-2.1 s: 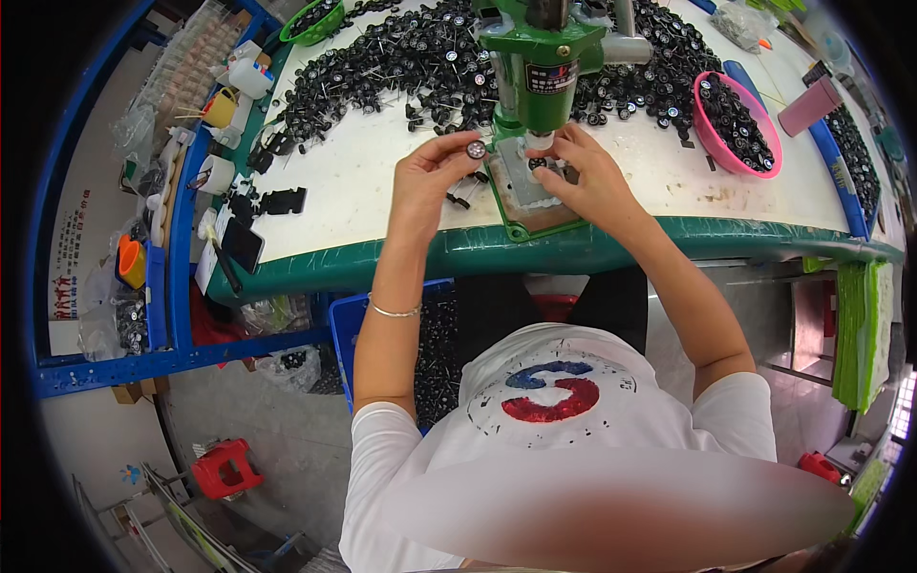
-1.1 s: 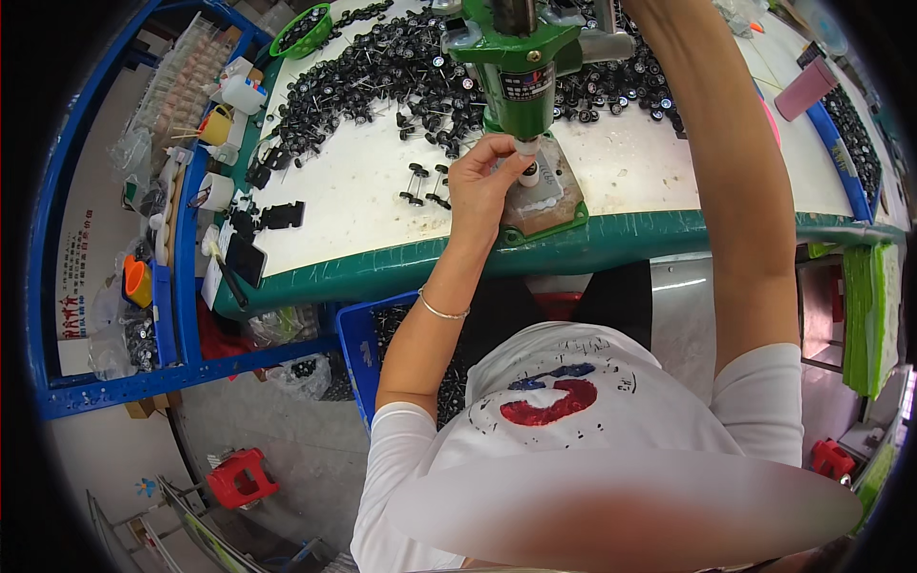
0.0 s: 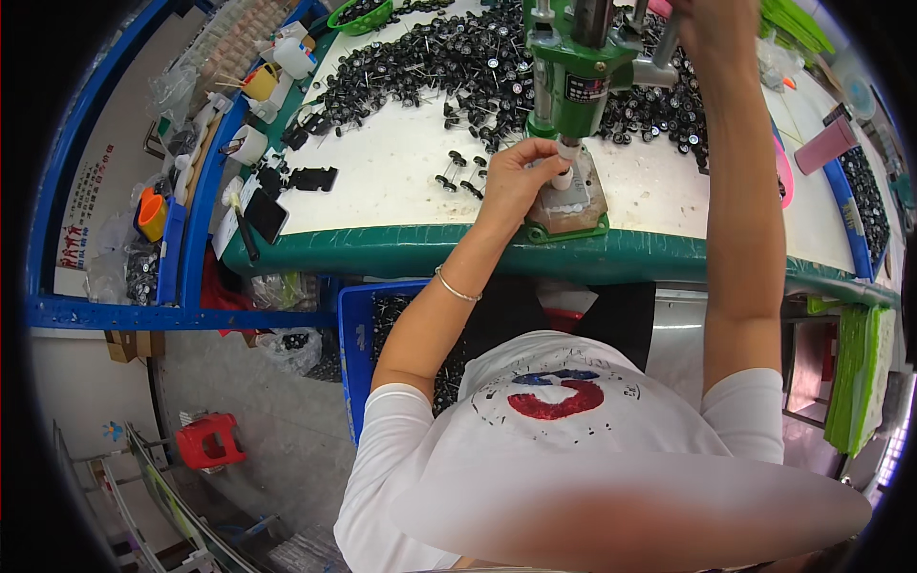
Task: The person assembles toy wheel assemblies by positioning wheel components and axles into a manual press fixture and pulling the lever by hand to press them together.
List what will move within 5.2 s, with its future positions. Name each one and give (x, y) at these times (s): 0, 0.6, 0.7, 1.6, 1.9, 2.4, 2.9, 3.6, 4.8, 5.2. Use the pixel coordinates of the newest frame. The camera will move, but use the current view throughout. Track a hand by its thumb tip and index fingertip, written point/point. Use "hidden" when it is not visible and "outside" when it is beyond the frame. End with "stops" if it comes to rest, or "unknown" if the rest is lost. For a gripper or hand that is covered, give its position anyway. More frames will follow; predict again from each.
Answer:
bunch of wheel assemblies: (463, 175) (490, 177) (495, 176) hidden hidden hidden hidden hidden hidden hidden
black toy wheel: hidden hidden hidden (624, 141) (627, 143) (596, 156) (564, 175) (566, 176) (566, 176) (543, 161)
axle with black wheel: hidden hidden hidden hidden (492, 147) (471, 160) (486, 166) (563, 155) (563, 163) (541, 142)
left hand: (564, 161)/(563, 154) (502, 188)/(480, 158) (505, 193)/(492, 166) (467, 185)/(464, 170) (491, 153)/(493, 145) (473, 165)/(465, 155) (483, 176)/(480, 172) (568, 164)/(568, 152) (564, 173)/(566, 163) (540, 146)/(539, 140)

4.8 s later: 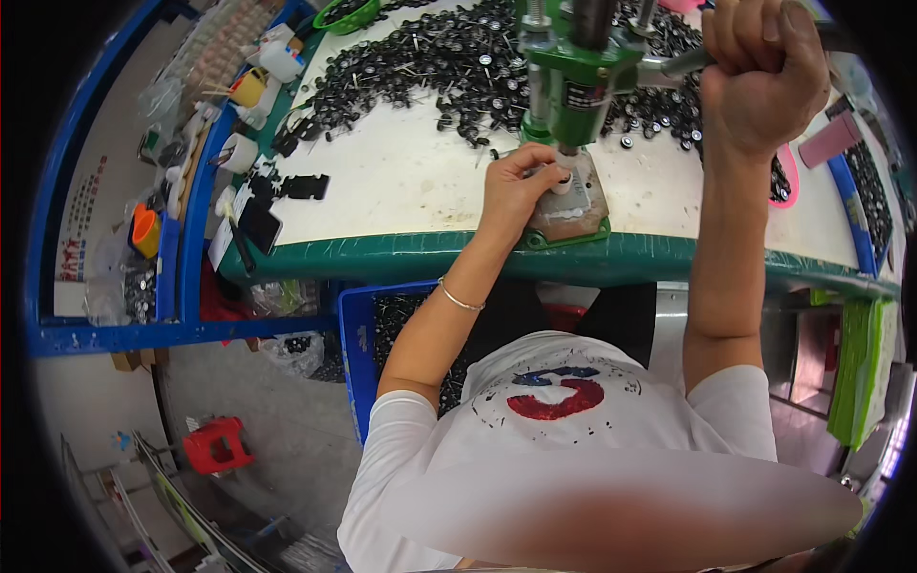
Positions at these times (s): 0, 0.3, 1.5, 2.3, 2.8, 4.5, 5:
metal press lever: (688, 62) (666, 32) (657, 34) (657, 34) (657, 34) (677, 36) (662, 27)
black toy wheel: (563, 178) (539, 162) hidden hidden hidden hidden hidden
axle with black wheel: (560, 163) (536, 142) hidden hidden hidden hidden hidden
black toy wheel: hidden hidden (576, 164) (560, 175) (559, 175) (559, 175) hidden
axle with black wheel: hidden hidden (489, 147) (490, 142) (481, 130) (557, 162) (470, 160)
left hand: (562, 174)/(563, 163) (535, 146)/(534, 139) (481, 144)/(473, 152) (495, 140)/(480, 147) (485, 146)/(479, 131) (562, 167)/(561, 157) (468, 162)/(459, 158)

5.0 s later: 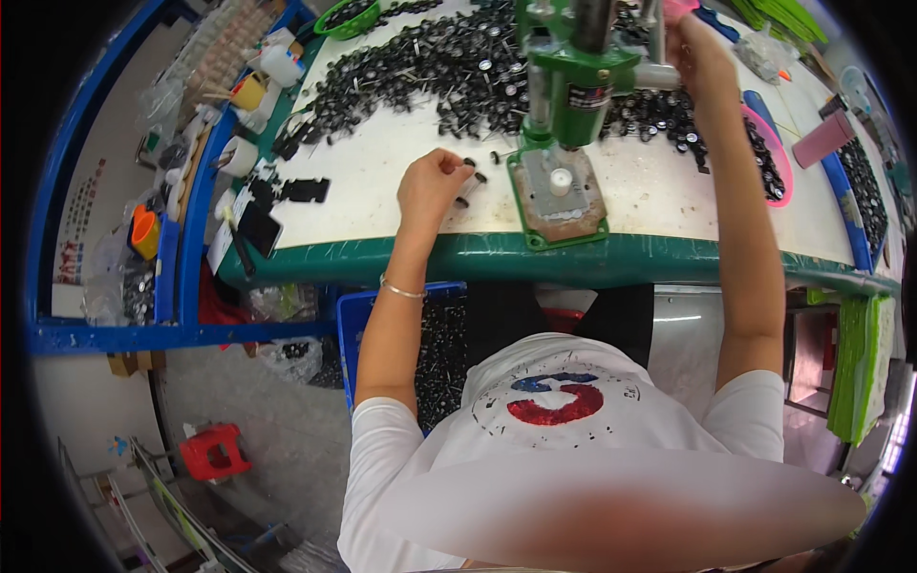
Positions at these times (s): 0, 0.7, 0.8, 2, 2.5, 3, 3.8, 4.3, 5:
metal press lever: (656, 32) outside outside outside (655, 48) (682, 63) (655, 35) stops
black toy wheel: hidden (653, 142) (654, 143) (559, 180) (559, 180) (559, 180) hidden hidden hidden
axle with black wheel: hidden (494, 156) (498, 154) (556, 159) (557, 161) (556, 166) (447, 155) hidden hidden
black toy wheel: hidden hidden hidden hidden hidden hidden hidden (653, 130) (560, 173)
left hand: (466, 165)/(458, 162) (488, 168)/(494, 155) (489, 166)/(494, 152) (565, 167)/(564, 158) (562, 170)/(562, 162) (560, 174)/(559, 164) (442, 158)/(437, 157) (475, 138)/(478, 129) (445, 129)/(450, 123)
right hand: (675, 30)/(659, 22) (646, 148)/(644, 139) (646, 148)/(643, 139) (641, 95)/(619, 90) unknown

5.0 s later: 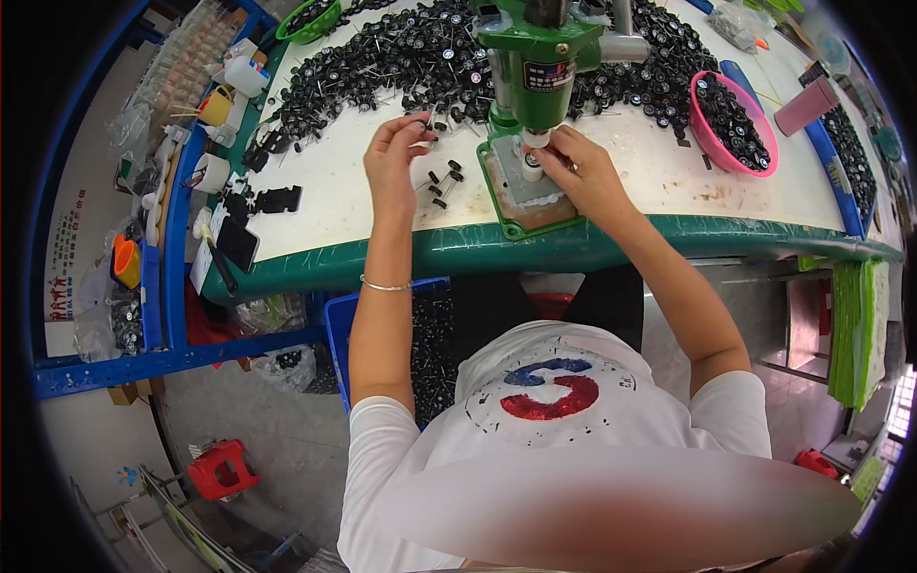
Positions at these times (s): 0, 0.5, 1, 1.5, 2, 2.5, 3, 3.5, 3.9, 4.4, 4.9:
metal press lever: (623, 17) (623, 17) (622, 19) (658, 20) (651, 17) (624, 7) stops
axle with black wheel: (434, 126) (518, 149) (529, 145) (529, 148) (533, 151) (420, 146) hidden hidden hidden hidden hidden
axle with black wheel: hidden hidden hidden hidden hidden hidden hidden (429, 117) (430, 110) (474, 97) (455, 125)
black toy wheel: hidden hidden hidden hidden hidden hidden (597, 106) (599, 102) (604, 108) (559, 98) (721, 104)
left hand: (413, 124)/(418, 117) (516, 163)/(517, 152) (535, 155)/(535, 144) (533, 159)/(534, 148) (534, 157)/(532, 146) (421, 155)/(417, 154) (447, 146)/(439, 138) (428, 131)/(426, 117) (426, 104)/(420, 95) (471, 103)/(470, 82) (454, 115)/(453, 113)
right hand: (537, 154)/(531, 146) (584, 109)/(568, 93) unknown

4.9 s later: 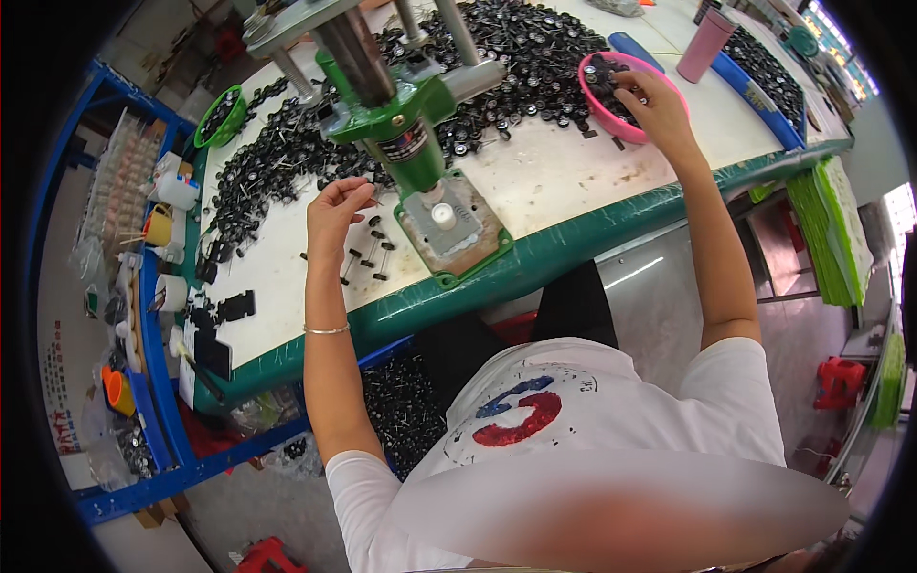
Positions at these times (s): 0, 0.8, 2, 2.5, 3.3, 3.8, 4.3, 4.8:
metal press lever: (458, 32) (458, 32) (458, 32) (458, 32) (458, 32) (458, 32) (458, 32) (445, 74)
axle with black wheel: (371, 193) (365, 217) (407, 243) (399, 252) (412, 207) (408, 207) (434, 197) (437, 198)
handful of black wheels: hidden (547, 99) (509, 171) stops
black toy wheel: hidden hidden (525, 218) (506, 216) (445, 213) stops
left hand: (368, 185)/(367, 182) (368, 218)/(364, 202) (416, 249)/(414, 237) (407, 258)/(403, 247) (417, 221)/(415, 210) (414, 220)/(411, 210) (443, 201)/(441, 195) (443, 204)/(440, 196)
right hand: (616, 94)/(615, 77) (537, 111)/(536, 85) (511, 275)/(508, 254) (517, 224)/(508, 208) (449, 216)/(441, 204) (439, 199)/(440, 200) (503, 21)/(483, 34) outside

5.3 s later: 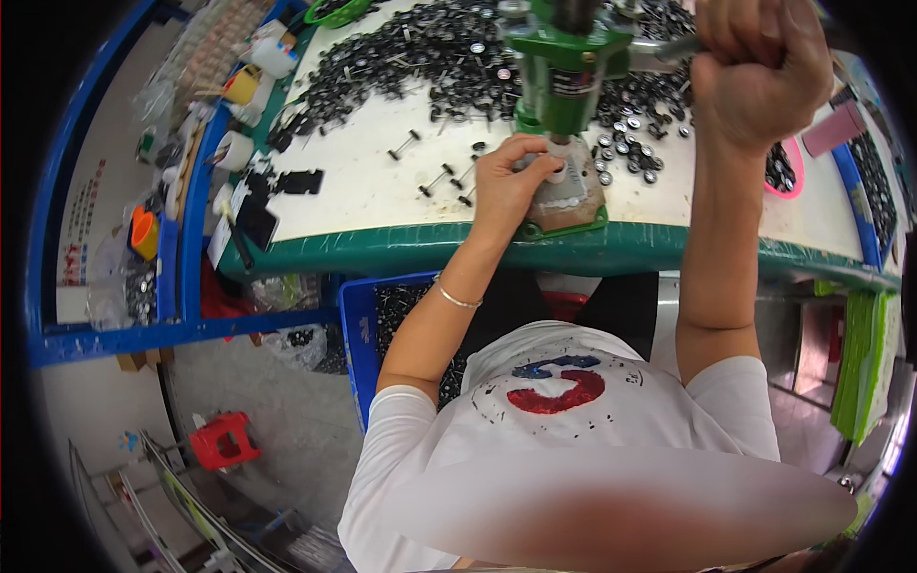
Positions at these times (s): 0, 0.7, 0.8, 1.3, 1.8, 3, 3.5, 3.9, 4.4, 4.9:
metal press lever: (678, 47) (656, 10) (653, 21) (653, 21) (653, 21) (674, 41) (675, 44) (650, 14) (634, 21) (634, 21)
axle with black wheel: (555, 155) (431, 151) (440, 159) hidden hidden hidden hidden hidden hidden hidden
black toy wheel: (556, 169) (426, 188) (429, 193) hidden hidden hidden hidden hidden hidden hidden
black toy wheel: hidden hidden hidden (608, 173) (551, 160) (556, 168) (556, 168) hidden hidden hidden
axle with black wheel: hidden hidden hidden (447, 118) (504, 135) (552, 149) (554, 153) (471, 138) hidden hidden
black toy wheel: hidden hidden hidden hidden hidden hidden hidden hidden (586, 145) (561, 154)
left hand: (557, 161)/(556, 152) (425, 159)/(424, 160) (422, 161)/(424, 161) (434, 120)/(432, 119) (507, 147)/(508, 137) (554, 160)/(554, 151) (558, 159)/(556, 151) (469, 144)/(467, 140) (442, 133)/(442, 126) (453, 123)/(451, 120)

